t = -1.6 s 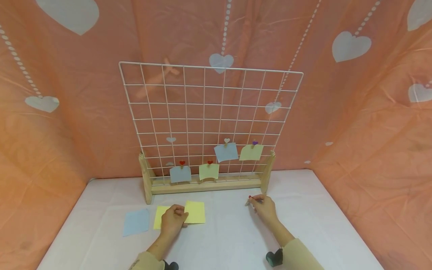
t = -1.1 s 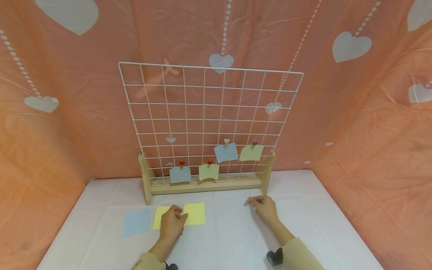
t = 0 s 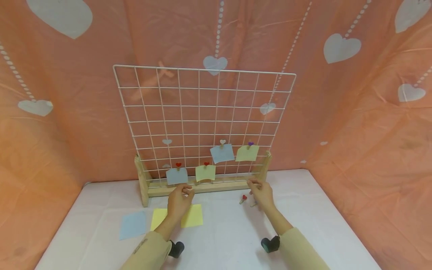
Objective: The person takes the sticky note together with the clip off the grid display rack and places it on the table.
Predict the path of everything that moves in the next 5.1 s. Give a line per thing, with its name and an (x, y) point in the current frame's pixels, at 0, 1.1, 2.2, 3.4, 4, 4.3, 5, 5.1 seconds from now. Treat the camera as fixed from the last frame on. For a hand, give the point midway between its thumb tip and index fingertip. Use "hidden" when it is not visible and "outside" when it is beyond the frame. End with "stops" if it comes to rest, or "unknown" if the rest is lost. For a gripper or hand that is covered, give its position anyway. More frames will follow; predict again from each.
blue sticky note: (222, 154) (222, 154) (222, 154) (219, 156) (219, 159) (220, 163) (216, 174) (216, 175)
white heart clip: (223, 143) (223, 143) (223, 143) (223, 143) (223, 143) (228, 146) (238, 157) (240, 160)
left hand: (190, 189) (201, 170) (209, 154) (211, 155) (209, 159) (208, 164) (204, 175) (204, 176)
right hand: (245, 181) (233, 163) (223, 142) (219, 143) (220, 142) (226, 144) (237, 157) (238, 159)

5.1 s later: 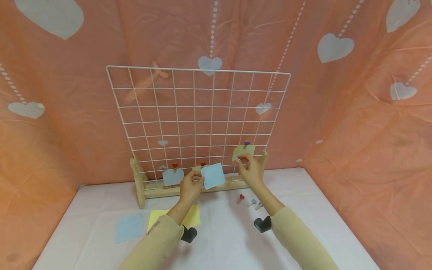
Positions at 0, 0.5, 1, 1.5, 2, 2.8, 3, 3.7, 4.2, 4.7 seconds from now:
blue sticky note: (213, 175) (214, 183) (215, 190) (215, 197) (216, 207) (216, 211) (217, 212) (225, 209) stops
white heart clip: (236, 160) (243, 168) (251, 176) (257, 186) (263, 198) (272, 207) stops
left hand: (201, 177) (201, 184) (202, 190) (203, 197) (202, 206) (204, 211) (205, 211) (204, 203) (206, 189) (216, 170)
right hand: (234, 159) (241, 167) (250, 174) (257, 184) (265, 194) (274, 205) (273, 204) (273, 200) (267, 186) (258, 161)

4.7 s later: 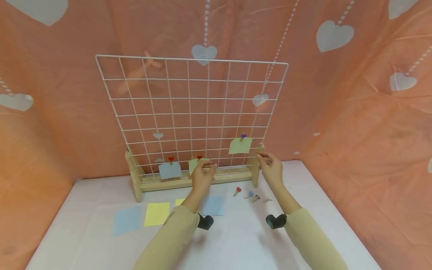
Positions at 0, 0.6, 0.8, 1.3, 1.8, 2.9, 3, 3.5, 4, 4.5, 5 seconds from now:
green sticky note: (240, 146) (240, 146) (240, 146) (240, 146) (240, 146) (238, 155) (236, 159) (224, 168) (215, 175) (200, 186) (188, 197)
purple heart clip: (243, 137) (243, 137) (243, 137) (243, 137) (244, 137) (246, 139) (247, 141) (252, 153) (255, 164) (257, 176) (259, 184)
left hand: (212, 164) (221, 153) (223, 150) (229, 148) (231, 147) (226, 157) (224, 160) (212, 170) (203, 175) (188, 185) (176, 197)
right hand: (255, 155) (248, 140) (246, 138) (242, 135) (240, 134) (244, 137) (245, 140) (250, 151) (252, 163) (254, 174) (256, 182)

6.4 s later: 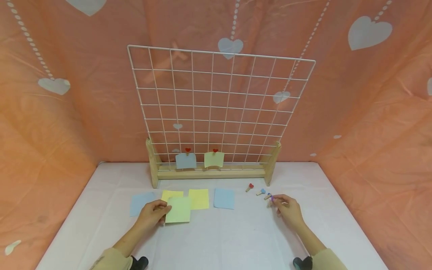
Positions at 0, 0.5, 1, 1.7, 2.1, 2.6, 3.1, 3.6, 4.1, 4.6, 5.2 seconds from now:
green sticky note: (178, 210) (173, 220) (162, 225) (159, 227) stops
left hand: (167, 208) (163, 217) (153, 226) (149, 229) (147, 229) (148, 213) (154, 192) (157, 180) (161, 171) (165, 168) (171, 167)
right hand: (271, 199) (271, 201) (272, 205) (274, 206) (273, 205) (269, 197) (251, 188) (235, 179) (219, 171) (204, 164) (192, 157)

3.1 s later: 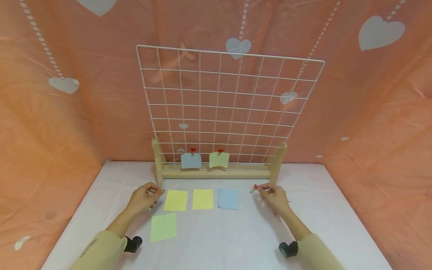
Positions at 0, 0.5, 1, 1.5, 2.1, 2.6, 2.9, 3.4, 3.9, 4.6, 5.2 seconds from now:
blue sticky note: (191, 160) (191, 160) (191, 160) (191, 160) (191, 160) (191, 160) (191, 160) (190, 163) (189, 163) (191, 166) (188, 170)
red heart clip: (193, 151) (193, 151) (193, 151) (193, 151) (193, 151) (193, 151) (193, 150) (192, 151) (193, 152) (197, 151) (205, 155)
left hand: (159, 192) (162, 180) (166, 170) (170, 168) (176, 167) (178, 164) (180, 164) (182, 165) (181, 165) (179, 168) (175, 173)
right hand: (256, 189) (240, 180) (224, 171) (210, 164) (197, 157) (191, 152) (190, 151) (190, 150) (191, 152) (195, 150) (203, 154)

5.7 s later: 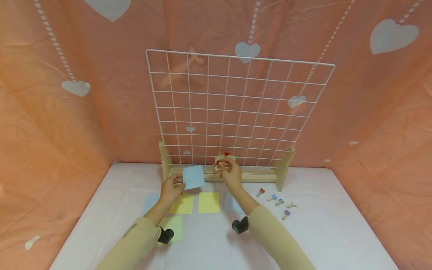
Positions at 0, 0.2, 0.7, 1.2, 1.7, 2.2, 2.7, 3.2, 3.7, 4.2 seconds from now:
blue sticky note: (194, 177) (194, 180) (195, 188) (195, 194) (196, 197) (198, 205) (201, 214) (204, 225) stops
red heart clip: (218, 164) (221, 167) (231, 173) (242, 178) (247, 183) (254, 189) (259, 198) (261, 201) stops
left hand: (181, 181) (182, 184) (183, 192) (183, 199) (184, 201) (185, 209) (190, 216) (192, 225) (192, 228) (189, 225)
right hand: (216, 163) (220, 165) (231, 172) (241, 178) (248, 183) (254, 189) (259, 196) (261, 200) stops

